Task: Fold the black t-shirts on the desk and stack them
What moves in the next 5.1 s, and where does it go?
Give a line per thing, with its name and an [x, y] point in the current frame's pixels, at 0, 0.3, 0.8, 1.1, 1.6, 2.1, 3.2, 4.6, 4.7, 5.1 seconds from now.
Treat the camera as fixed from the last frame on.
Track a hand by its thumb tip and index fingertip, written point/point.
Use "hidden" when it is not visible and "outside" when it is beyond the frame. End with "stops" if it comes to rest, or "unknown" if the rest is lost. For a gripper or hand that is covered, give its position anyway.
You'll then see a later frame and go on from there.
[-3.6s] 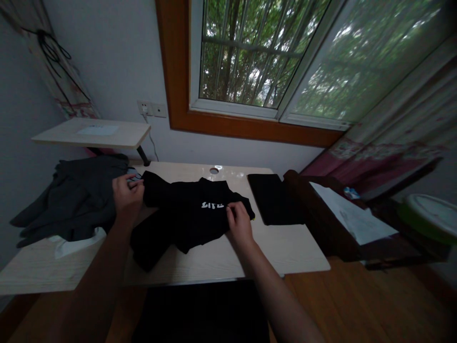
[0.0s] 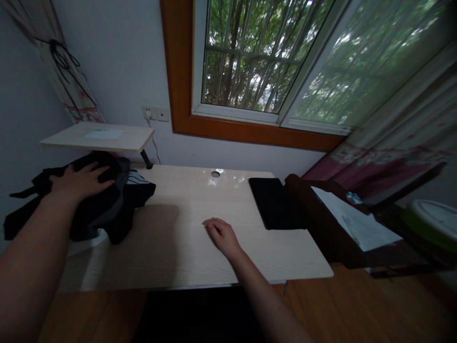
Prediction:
black t-shirt with white print: [80, 191] [80, 193] [79, 195] [78, 197] stops
black t-shirt with pink lettering: [276, 202] [276, 202] [276, 202] [276, 202] [276, 202] [276, 202] [270, 206] [234, 215] stops
right hand: [210, 225]/[203, 228] [209, 225]/[203, 227] [209, 226]/[203, 228] [209, 226]/[203, 228] [209, 226]/[204, 228] [246, 218]/[244, 210] [260, 218]/[260, 214] [253, 221]/[257, 211] [254, 221]/[258, 212] [250, 216]/[252, 207]

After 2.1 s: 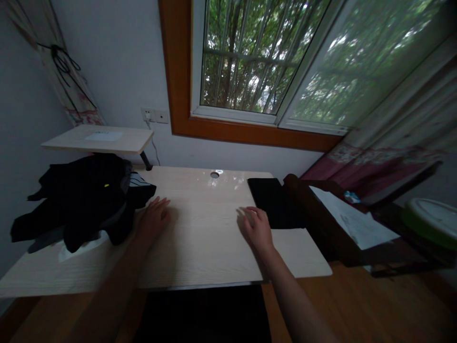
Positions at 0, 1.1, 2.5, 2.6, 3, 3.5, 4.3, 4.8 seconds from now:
black t-shirt with pink lettering: [274, 202] [269, 205] [233, 214] [234, 214] [232, 215] [212, 219] [211, 220] [214, 218]
left hand: [167, 211]/[170, 202] [169, 214]/[172, 209] [167, 215]/[171, 209] [167, 214]/[171, 209] [167, 214]/[171, 210] [162, 211]/[166, 204] [178, 227]/[185, 220] [185, 247]/[191, 232]
right hand: [245, 218]/[244, 209] [259, 217]/[259, 214] [252, 221]/[256, 211] [253, 221]/[257, 212] [249, 216]/[251, 206] [183, 241]/[177, 227] [243, 228]/[241, 219] [242, 239]/[233, 228]

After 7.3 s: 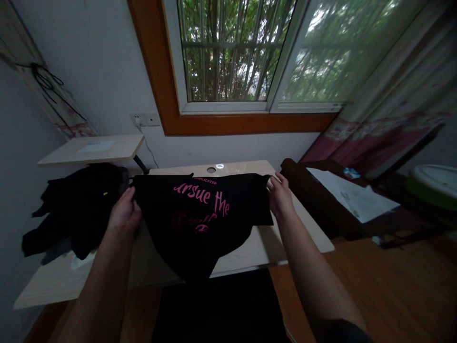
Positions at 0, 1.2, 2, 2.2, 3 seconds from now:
right hand: [272, 178]/[276, 174] [268, 211]/[262, 214] [215, 219]/[214, 215] [218, 217]/[217, 219] [229, 195]/[226, 195]

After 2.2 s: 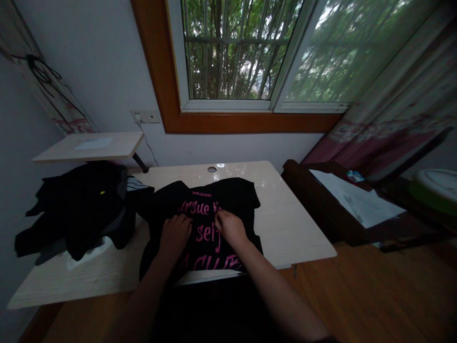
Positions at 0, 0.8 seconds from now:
left hand: [190, 225]/[192, 222] [206, 233]/[200, 201]
right hand: [218, 219]/[217, 220] [230, 199]/[227, 198]

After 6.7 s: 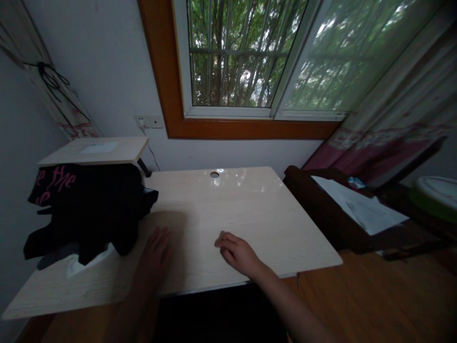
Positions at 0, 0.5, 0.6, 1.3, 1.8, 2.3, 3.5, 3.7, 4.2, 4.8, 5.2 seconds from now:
left hand: [169, 247]/[173, 233] [177, 245]/[180, 230] [179, 240]/[182, 226] [182, 232]/[184, 219] [195, 240]/[195, 216] [200, 241]/[199, 219] unknown
right hand: [225, 249]/[215, 247] [226, 234]/[217, 231] [226, 234]/[216, 231] [227, 233]/[219, 227] [216, 241]/[210, 219] [204, 241]/[200, 218] stops

